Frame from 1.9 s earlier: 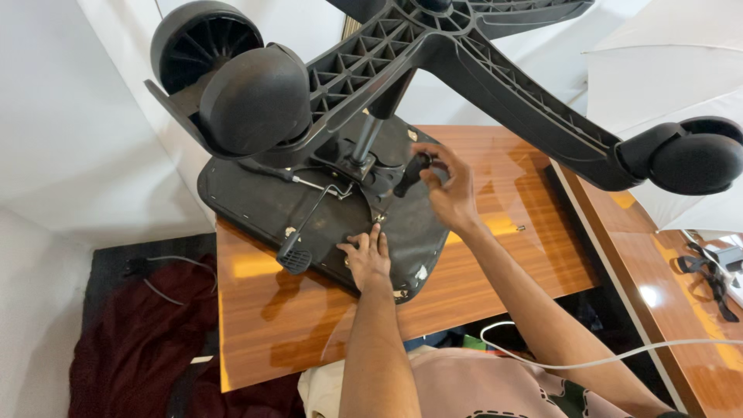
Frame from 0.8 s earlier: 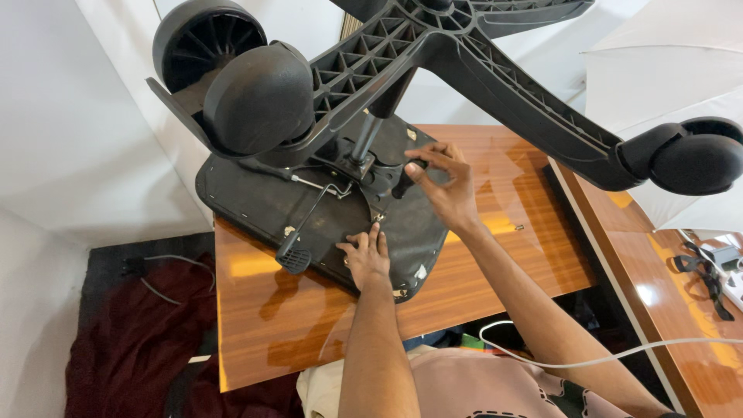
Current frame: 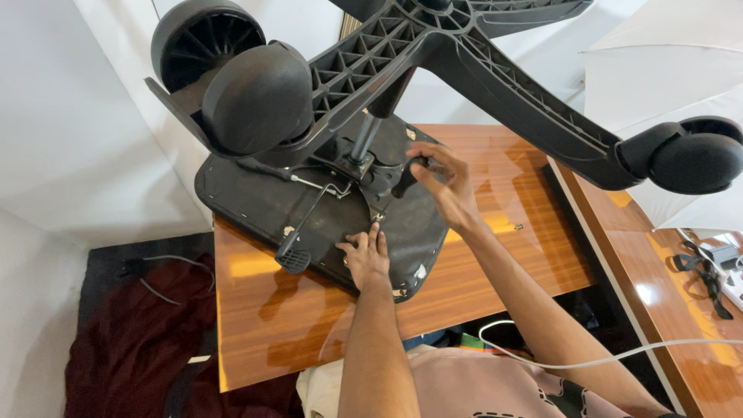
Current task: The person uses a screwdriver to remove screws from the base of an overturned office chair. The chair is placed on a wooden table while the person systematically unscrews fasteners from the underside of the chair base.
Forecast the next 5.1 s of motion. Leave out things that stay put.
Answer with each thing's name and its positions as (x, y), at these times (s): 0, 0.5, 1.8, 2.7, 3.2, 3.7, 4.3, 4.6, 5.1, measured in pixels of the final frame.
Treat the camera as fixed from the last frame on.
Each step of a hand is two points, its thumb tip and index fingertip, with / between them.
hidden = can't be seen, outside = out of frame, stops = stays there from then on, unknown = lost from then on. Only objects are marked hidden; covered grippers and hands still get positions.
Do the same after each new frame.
black-handled screwdriver: (407, 178) (408, 179) (408, 175) (408, 176) (407, 177) (412, 175) (439, 174) (464, 190) (438, 186)
right hand: (415, 169)/(410, 157) (416, 170)/(417, 154) (417, 169)/(413, 154) (409, 168)/(410, 151) (412, 169)/(410, 151) (426, 171)/(414, 148) (460, 168)/(456, 148) (480, 186)/(478, 168) (453, 169)/(454, 153)

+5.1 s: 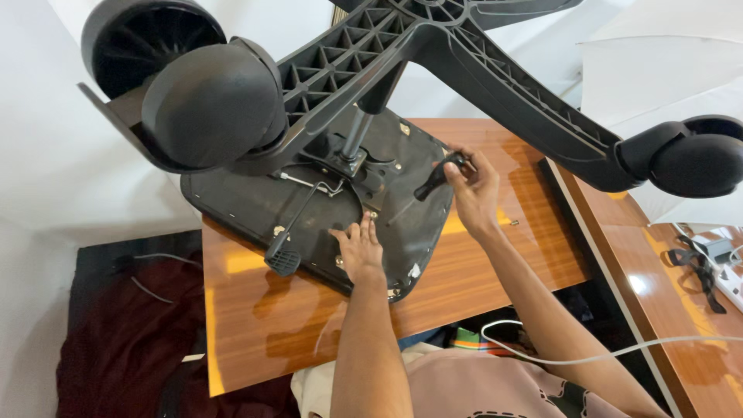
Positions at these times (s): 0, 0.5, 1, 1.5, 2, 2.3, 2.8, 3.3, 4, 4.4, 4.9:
black-handled screwdriver: (432, 182) (416, 177) (415, 178) (410, 181) (398, 188) (397, 185) (413, 191) (398, 200) (415, 181) (407, 192) (410, 188)
left hand: (344, 269)/(370, 223) (357, 265)/(369, 225) (360, 275)/(369, 229) (350, 274)/(370, 227) (360, 259)/(370, 224) (358, 260)/(369, 224) (358, 261)/(370, 222) (359, 258)/(370, 223) (359, 266)/(371, 223) (363, 258)/(374, 221) (353, 271)/(371, 222)
right hand: (447, 165)/(448, 149) (423, 166)/(434, 148) (423, 168)/(435, 150) (415, 173)/(426, 155) (404, 181)/(402, 163) (406, 179)/(404, 160) (407, 177)/(414, 168) (410, 207)/(405, 185) (416, 185)/(426, 160) (403, 198)/(412, 171) (409, 192)/(421, 161)

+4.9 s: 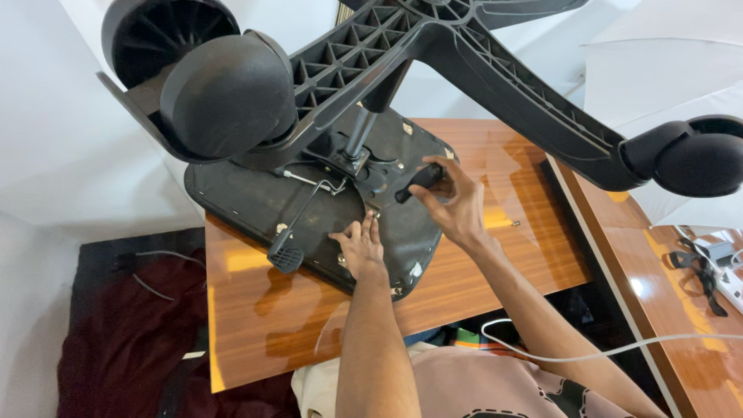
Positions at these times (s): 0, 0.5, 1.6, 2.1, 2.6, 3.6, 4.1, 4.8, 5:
black-handled screwdriver: (413, 186) (417, 185) (409, 184) (413, 188) (413, 188) (411, 188) (429, 178) stops
small metal screw: (375, 214) (376, 212) (386, 211) (387, 211) (385, 210) (381, 212) (380, 208) (397, 217) (397, 220)
left hand: (354, 268)/(372, 220) (346, 269)/(373, 221) (353, 260)/(372, 220) (362, 255)/(375, 219) (359, 257)/(374, 218) (348, 266)/(373, 221) (350, 266)/(377, 214) (352, 273)/(393, 224) (358, 270)/(403, 222)
right hand: (412, 189)/(424, 159) (415, 187)/(429, 158) (418, 185)/(417, 156) (423, 191)/(421, 165) (421, 190)/(418, 166) (432, 191)/(416, 167) (447, 174)/(448, 153) (452, 166)/(462, 148) (447, 169)/(457, 151)

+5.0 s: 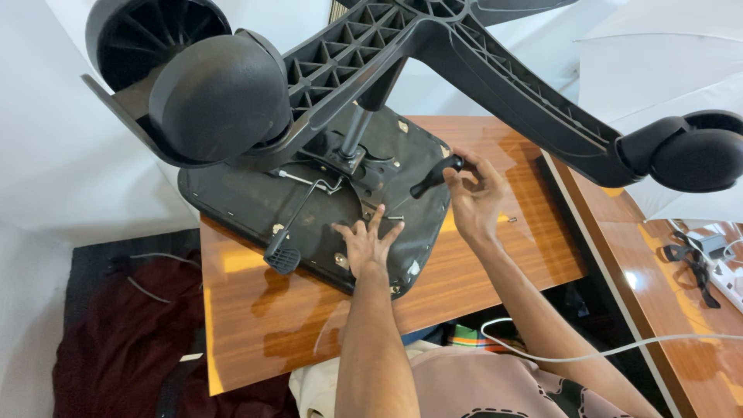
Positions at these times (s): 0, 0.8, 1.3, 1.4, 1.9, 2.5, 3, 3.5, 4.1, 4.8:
black-handled screwdriver: (430, 180) (462, 180) (442, 210) (443, 210) (394, 230) (380, 228) (381, 235) (370, 226) (369, 237) (372, 229)
left hand: (356, 269)/(401, 221) (370, 256)/(368, 242) (377, 307)/(378, 279) (379, 312)/(381, 283) (353, 307)/(350, 264) (352, 286)/(349, 258) (360, 283)/(357, 258) (357, 284)/(355, 258) (355, 286)/(350, 260) (349, 299)/(350, 250)
right hand: (444, 168)/(454, 150) (476, 164)/(486, 151) (451, 192)/(462, 178) (451, 194)/(463, 178) (408, 222)/(417, 201) (389, 224)/(401, 202) (390, 237)/(403, 216) (373, 225)/(379, 199) (390, 238)/(372, 221) (380, 223)/(378, 209)

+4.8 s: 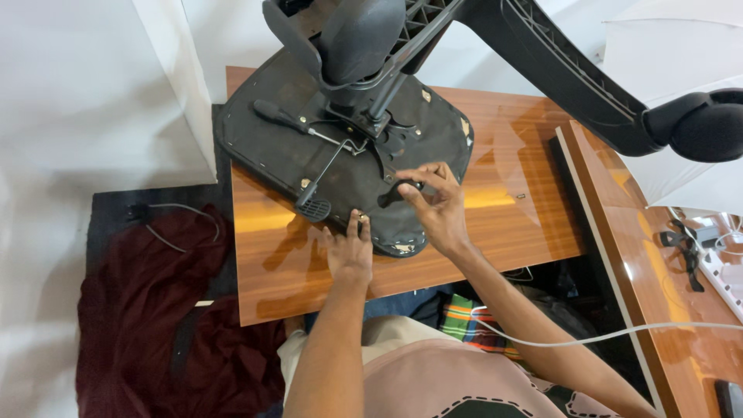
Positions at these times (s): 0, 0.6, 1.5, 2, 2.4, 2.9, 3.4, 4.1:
left hand: (361, 261)/(364, 214) (354, 273)/(362, 215) (348, 249)/(366, 221) (352, 246)/(363, 220) (350, 256)/(363, 221) stops
right hand: (402, 189)/(401, 174) (422, 184)/(410, 165) (415, 181)/(405, 164) (408, 188)/(407, 167) (405, 191)/(403, 170) (400, 181)/(399, 166) (406, 181)/(406, 161) (407, 181)/(404, 168)

